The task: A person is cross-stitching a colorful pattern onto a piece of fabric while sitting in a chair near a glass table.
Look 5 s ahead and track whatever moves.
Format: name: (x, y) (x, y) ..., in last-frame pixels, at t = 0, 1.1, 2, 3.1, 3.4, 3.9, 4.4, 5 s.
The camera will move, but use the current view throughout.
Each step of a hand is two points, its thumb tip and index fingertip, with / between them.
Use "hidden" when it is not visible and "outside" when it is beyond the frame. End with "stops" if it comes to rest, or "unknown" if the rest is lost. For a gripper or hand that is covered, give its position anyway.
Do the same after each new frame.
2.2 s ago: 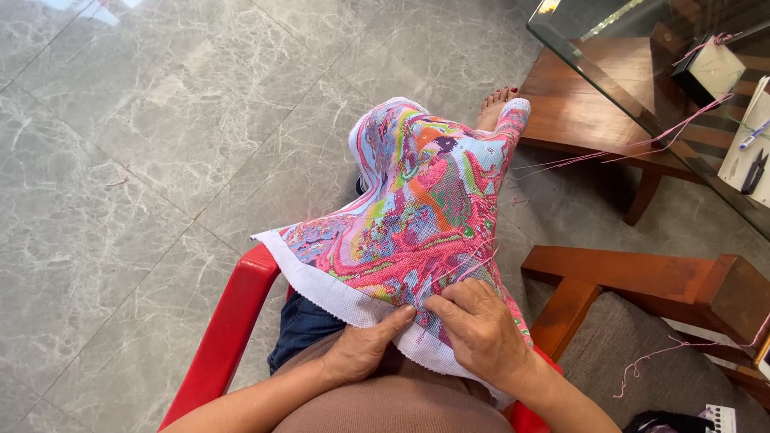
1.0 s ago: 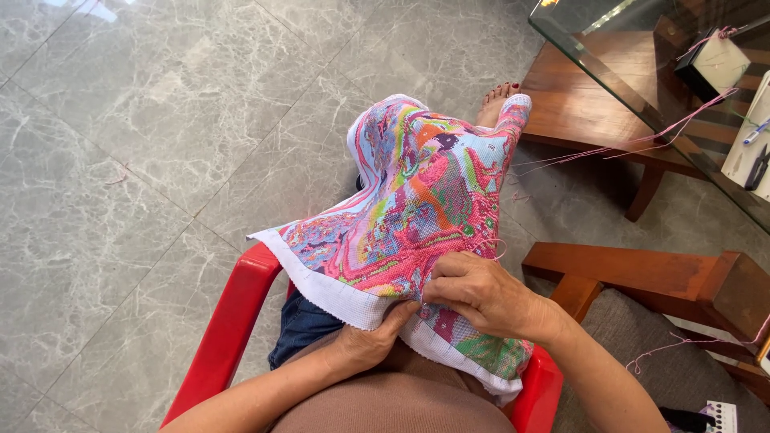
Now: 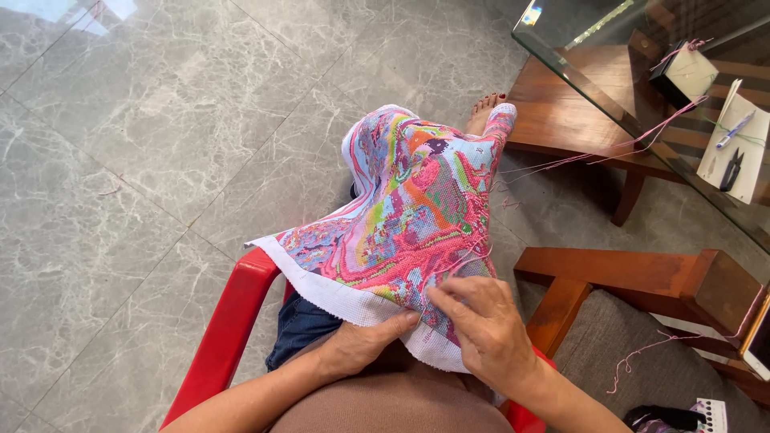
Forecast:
needle with pink thread: (426, 292) (472, 401) (435, 311) (423, 308) (422, 305) (423, 297) (458, 235) (449, 268)
left hand: (418, 312)/(424, 273) (422, 319)/(421, 279) (426, 320)/(427, 290) (413, 303)/(423, 299) (414, 302)/(425, 294) (428, 312)/(431, 287) (425, 318)/(424, 272) (414, 301)/(418, 266)
right hand: (449, 306)/(434, 287) (509, 410)/(509, 392) (450, 318)/(439, 308) (434, 313)/(430, 303) (427, 311)/(427, 306) (434, 307)/(427, 293) (475, 200)/(475, 202) (469, 262)/(455, 259)

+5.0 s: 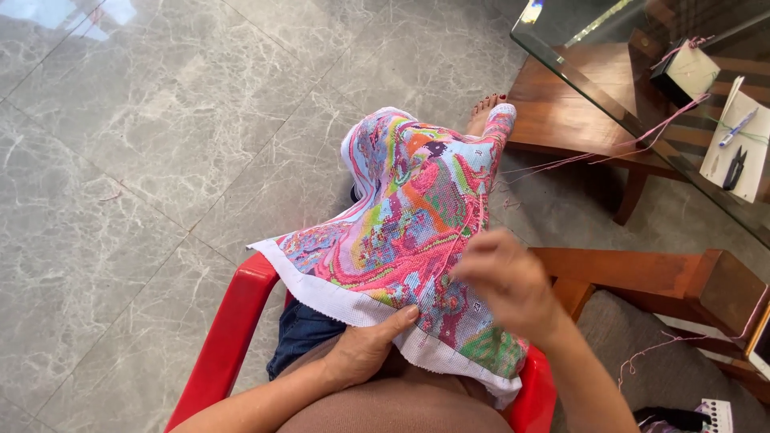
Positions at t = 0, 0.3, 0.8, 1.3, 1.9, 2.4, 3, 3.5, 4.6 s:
needle with pink thread: (450, 273) (427, 301) (425, 301) (426, 301) (426, 297) (424, 296) (425, 361) (469, 383) (432, 315)
left hand: (415, 306)/(418, 271) (417, 308)/(417, 269) (418, 307)/(419, 268) (420, 308)/(423, 271) (422, 302)/(419, 276) (424, 305)/(427, 282) (430, 326)/(435, 292) (430, 326)/(430, 284) (424, 316)/(428, 285)
right hand: (469, 267)/(456, 264) (451, 299)/(433, 297) (455, 296)/(431, 299) (439, 298)/(432, 301) (435, 294)/(429, 299) (451, 293)/(427, 292) (420, 414)/(416, 395) (488, 385)/(494, 385) (442, 316)/(437, 311)

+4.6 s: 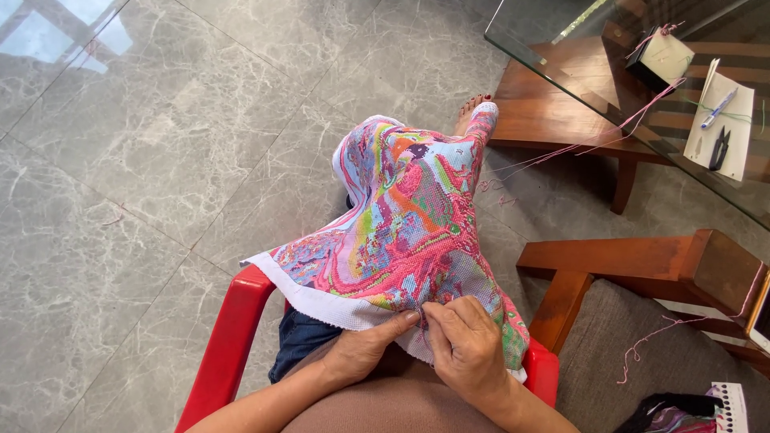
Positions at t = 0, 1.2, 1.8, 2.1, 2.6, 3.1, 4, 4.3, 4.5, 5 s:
needle with pink thread: (422, 309) (419, 303) (420, 305) (420, 305) (419, 306) (414, 304) (415, 304) (423, 307) (405, 295) (434, 172)
left hand: (416, 312)/(418, 281) (410, 304)/(410, 275) (410, 304)/(412, 275) (410, 305)/(413, 276) (411, 306)/(410, 279) (404, 301)/(408, 282) (406, 303)/(417, 283) (419, 313)/(423, 287) (414, 313)/(420, 289) (419, 318)/(423, 282)
right hand: (432, 310)/(427, 305) (428, 308)/(426, 301) (427, 310)/(425, 303) (427, 312)/(426, 304) (429, 309)/(425, 304) (422, 310)/(421, 303) (416, 310)/(422, 303) (424, 308)/(427, 303) (418, 306)/(409, 292) (462, 144)/(464, 150)

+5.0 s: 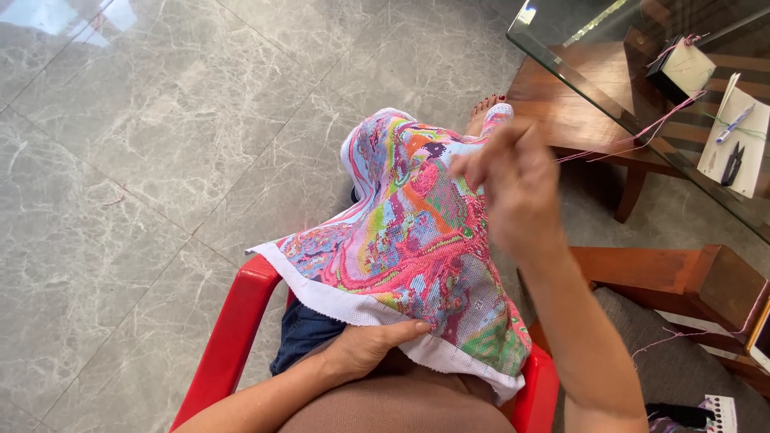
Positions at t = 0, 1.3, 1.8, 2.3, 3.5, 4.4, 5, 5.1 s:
needle with pink thread: (455, 174) (423, 292) (421, 294) (422, 293) (433, 284) (446, 378) (442, 332) (431, 313)
left hand: (428, 320)/(432, 284) (413, 300)/(414, 263) (414, 296)/(417, 275) (420, 298)/(421, 283) (436, 317)/(433, 274) (431, 326)/(429, 280) (420, 304)/(420, 272) (426, 310)/(428, 281)
right hand: (486, 147)/(488, 153) (456, 287)/(430, 293) (427, 296)/(432, 298) (438, 284)/(430, 292) (448, 286)/(436, 280) (444, 416)/(426, 405) (458, 342)/(451, 334) (442, 322)/(438, 313)

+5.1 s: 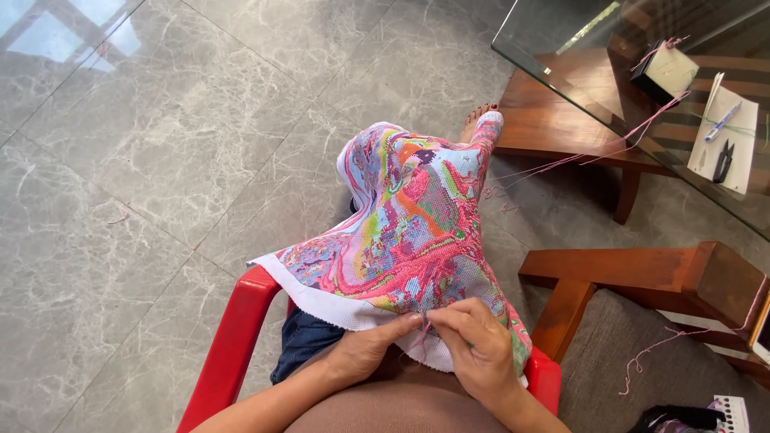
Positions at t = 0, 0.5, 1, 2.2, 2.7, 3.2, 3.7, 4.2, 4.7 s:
needle with pink thread: (425, 316) (427, 314) (427, 313) (419, 308) (417, 307) (428, 313) (407, 300) (442, 176) (445, 245)
left hand: (419, 314)/(421, 285) (424, 319)/(428, 290) (423, 319)/(428, 292) (409, 307)/(420, 297) (410, 309)/(420, 299) (424, 320)/(427, 299) (419, 313)/(415, 295) (415, 321)/(415, 279) (398, 298)/(398, 264)
right hand: (436, 325)/(431, 316) (438, 317)/(432, 311) (439, 316)/(431, 310) (426, 310)/(423, 307) (424, 308)/(422, 309) (432, 316)/(430, 308) (425, 302)/(410, 297) (479, 137)/(479, 141) (460, 244)/(449, 246)

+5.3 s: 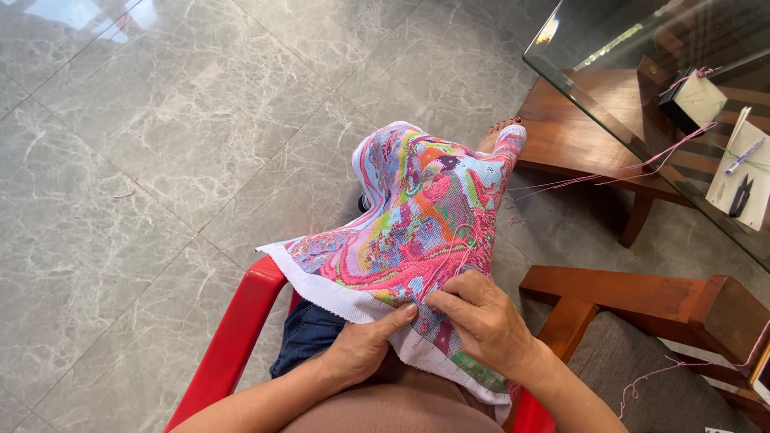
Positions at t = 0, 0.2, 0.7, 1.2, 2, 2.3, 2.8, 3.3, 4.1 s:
left hand: (414, 306)/(415, 268) (416, 307)/(415, 268) (420, 301)/(422, 277) (422, 303)/(421, 275) (428, 311)/(434, 275) stops
right hand: (444, 299)/(429, 298) (452, 299)/(430, 299) (446, 296)/(430, 299) (436, 299)/(434, 302) (441, 300)/(439, 301) (444, 310)/(434, 304) (453, 301)/(437, 301) (467, 291)/(439, 302) (460, 288)/(434, 302)

